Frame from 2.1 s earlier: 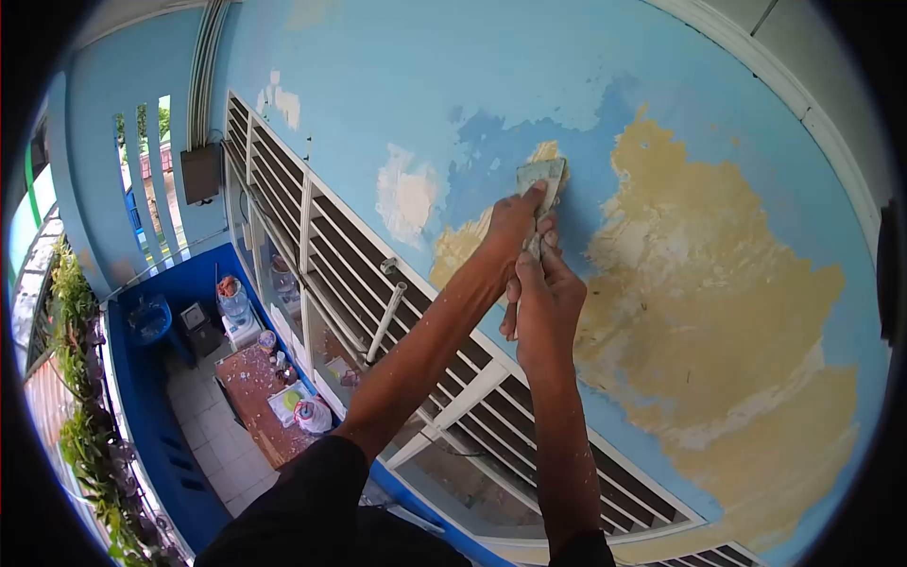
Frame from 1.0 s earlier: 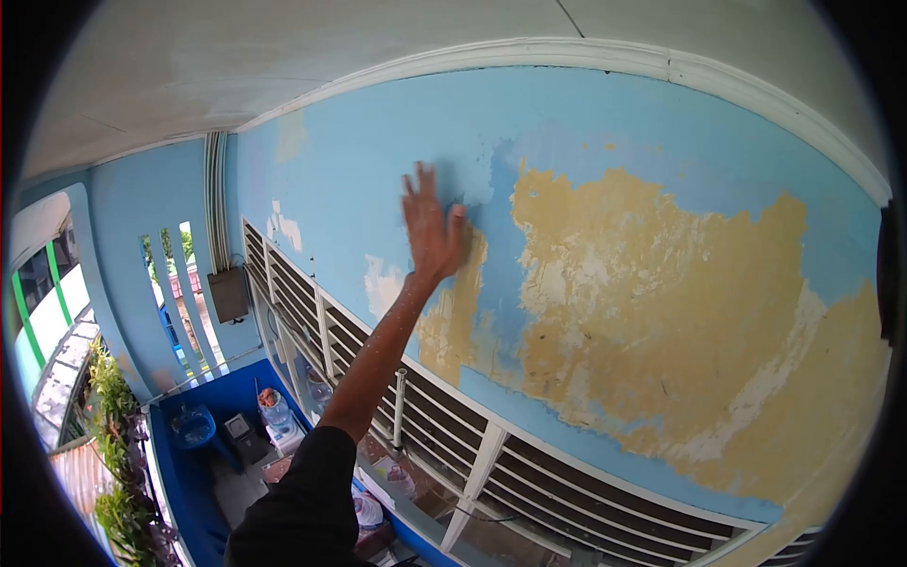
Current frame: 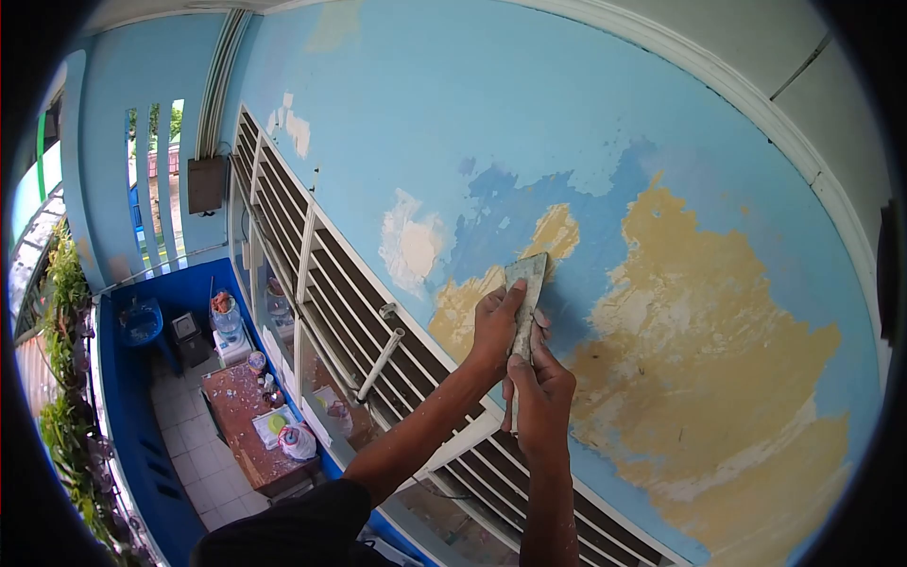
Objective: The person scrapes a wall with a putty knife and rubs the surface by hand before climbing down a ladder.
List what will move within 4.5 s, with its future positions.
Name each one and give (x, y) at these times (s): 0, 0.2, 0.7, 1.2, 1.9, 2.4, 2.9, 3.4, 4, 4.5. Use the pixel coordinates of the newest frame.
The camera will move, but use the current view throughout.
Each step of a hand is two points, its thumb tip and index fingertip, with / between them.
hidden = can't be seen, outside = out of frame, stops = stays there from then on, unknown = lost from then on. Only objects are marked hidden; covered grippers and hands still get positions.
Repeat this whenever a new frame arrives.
paint-stained metal putty knife: (524, 323) (515, 323) (511, 319) (514, 292) (525, 289) (526, 305) (537, 321) (523, 402) (587, 501) (604, 497)
left hand: (520, 284)/(532, 304) (511, 283)/(522, 303) (507, 274)/(518, 295) (510, 249)/(525, 272) (521, 246)/(535, 271) (523, 255)/(537, 276) (528, 259)/(544, 275) (530, 359)/(533, 373) (610, 481)/(603, 485) (626, 478)/(618, 484)
right hand: (517, 365)/(524, 331) (507, 361)/(517, 327) (501, 353)/(514, 324) (502, 333)/(515, 304) (514, 331)/(525, 301) (513, 335)/(529, 302) (523, 342)/(530, 307) (515, 432)/(529, 398) (567, 527)/(580, 502) (581, 524)/(595, 499)

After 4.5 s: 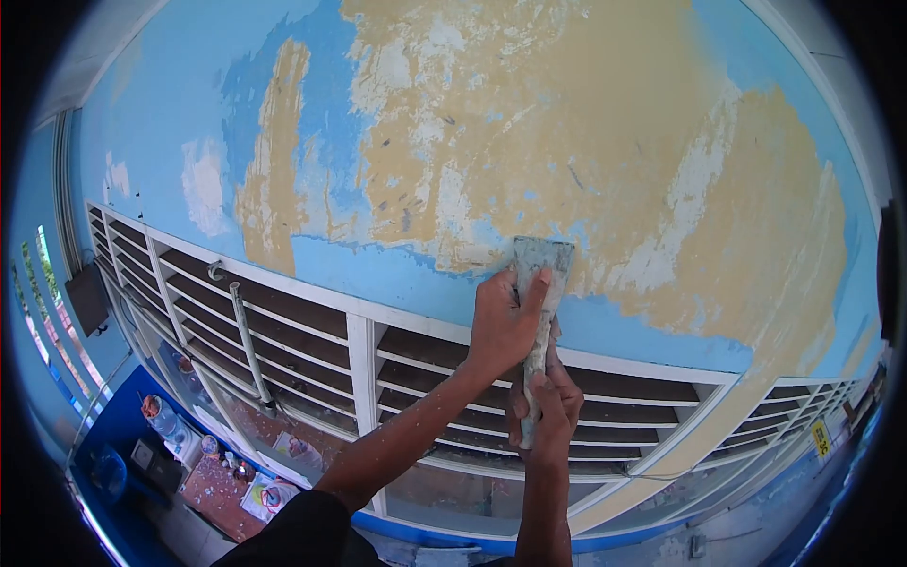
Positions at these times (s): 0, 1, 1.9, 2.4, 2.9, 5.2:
paint-stained metal putty knife: (540, 326) (500, 368) (491, 323) (591, 346) (643, 510) hidden
left hand: (546, 278)/(547, 300) (501, 316)/(507, 334) (490, 272)/(500, 289) (527, 262)/(512, 188) (403, 80)/(349, 31) unknown
right hand: (535, 382)/(535, 342) (498, 411)/(496, 375) (490, 374)/(493, 334) (574, 403)/(570, 371) (629, 530)/(633, 516) unknown

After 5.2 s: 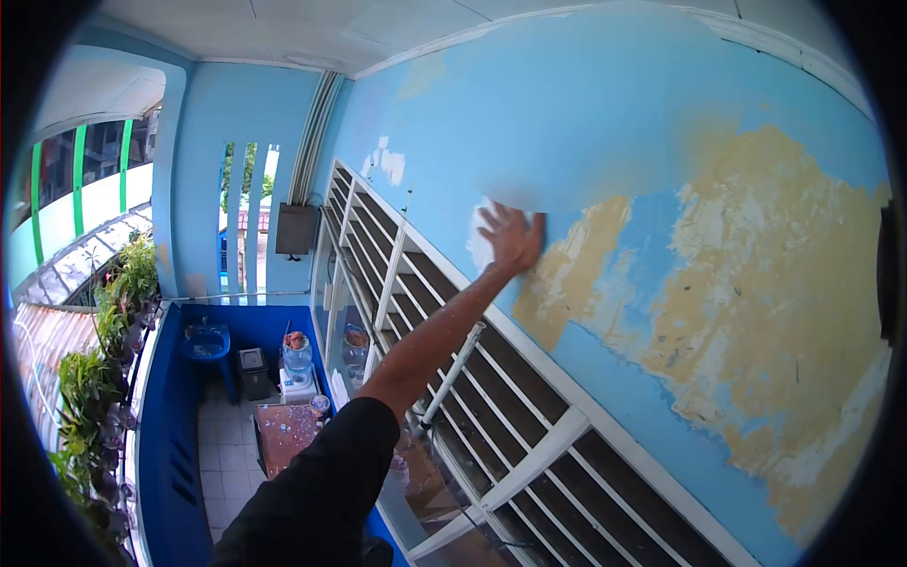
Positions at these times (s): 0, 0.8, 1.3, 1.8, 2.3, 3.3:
paint-stained metal putty knife: hidden hidden (622, 472) (630, 411) (640, 415) (647, 396)

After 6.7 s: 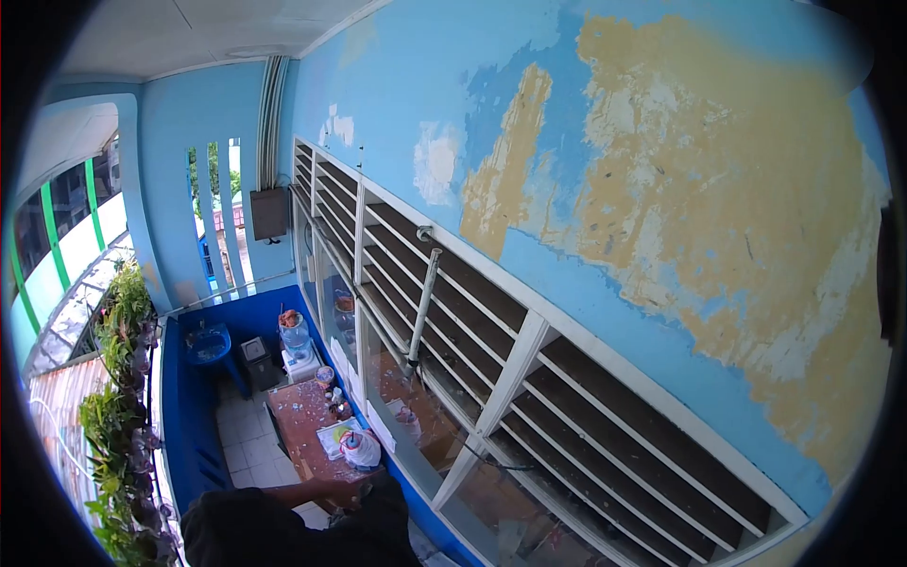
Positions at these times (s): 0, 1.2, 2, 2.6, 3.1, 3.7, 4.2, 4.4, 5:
paint-stained metal putty knife: hidden (571, 277) (557, 286) (551, 279) (553, 282) (550, 275) stops

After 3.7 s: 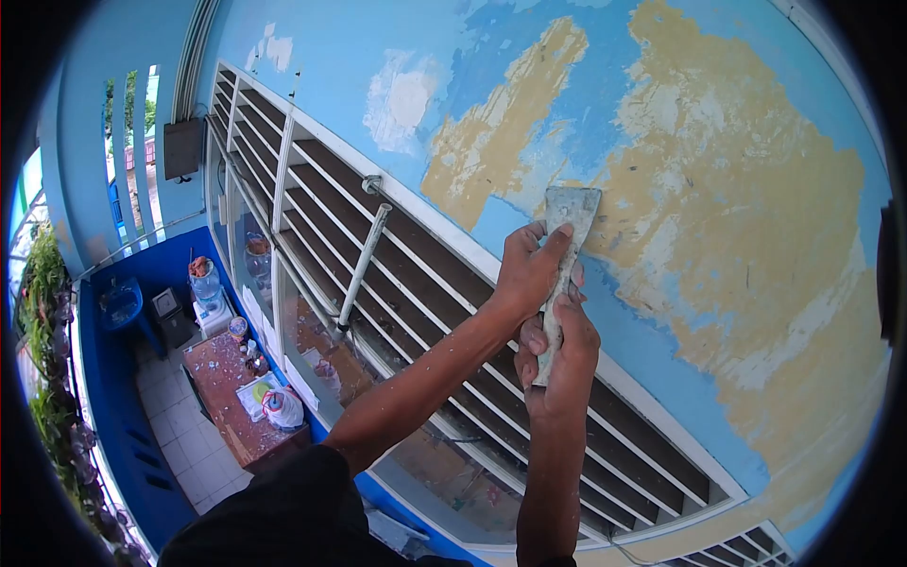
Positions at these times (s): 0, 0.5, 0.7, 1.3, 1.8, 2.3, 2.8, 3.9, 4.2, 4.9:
paint-stained metal putty knife: (564, 275) (561, 268) (562, 265) (563, 271) (578, 263) (572, 258) (568, 259) (554, 278) stops
left hand: (573, 217)/(575, 237) (571, 205)/(574, 227) (570, 211)/(574, 231) (573, 218)/(574, 234) (587, 214)/(588, 233) (582, 204)/(585, 226) (578, 199)/(581, 221) (565, 232)/(566, 251) stops
right hand: (565, 291)/(542, 284) (562, 281)/(541, 269) (564, 284)/(541, 274) (563, 290)/(541, 283) (583, 283)/(562, 281) (574, 278)/(554, 275) (571, 270)/(554, 266) (553, 311)/(533, 303) (557, 305)/(535, 298) (555, 301)/(532, 295)

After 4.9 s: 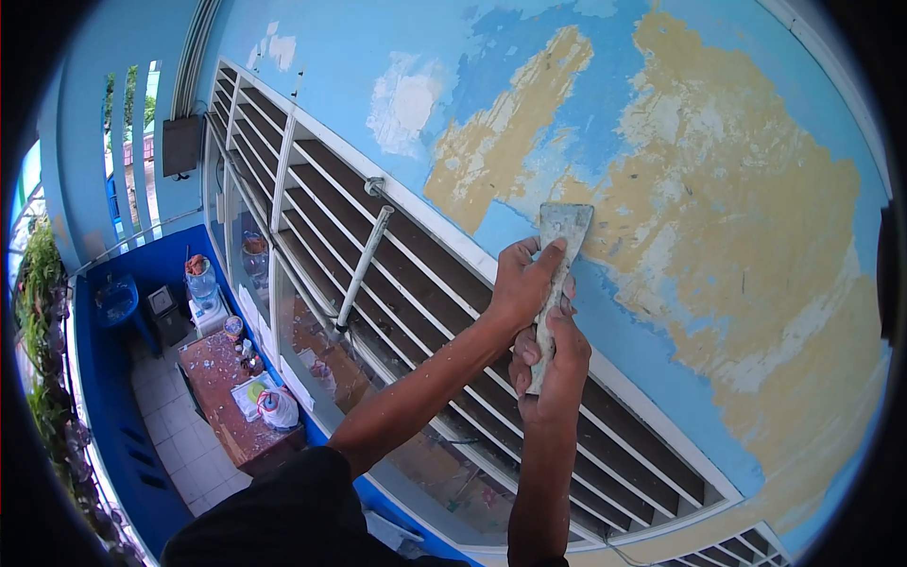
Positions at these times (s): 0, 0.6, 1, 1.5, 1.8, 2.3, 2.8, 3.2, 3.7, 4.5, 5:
paint-stained metal putty knife: (554, 288) (552, 282) (556, 260) (565, 308) (573, 305) (550, 297) (558, 306) (562, 321) (568, 307) (589, 323) (566, 326)
left hand: (566, 233)/(567, 253) (561, 230)/(564, 249) (564, 213)/(566, 233) (578, 252)/(578, 268) (585, 249)/(585, 265) (560, 252)/(562, 271) (570, 264)/(569, 281) (577, 270)/(576, 283) (582, 269)/(580, 282) (600, 279)/(598, 292) (581, 279)/(579, 292)
right hand: (558, 305)/(536, 298) (555, 301)/(532, 293) (562, 284)/(537, 280) (570, 324)/(551, 315) (578, 327)/(561, 316) (551, 323)/(531, 321) (559, 340)/(536, 336) (566, 342)/(542, 338) (569, 343)/(547, 336) (590, 355)/(567, 345) (567, 351)/(545, 347)

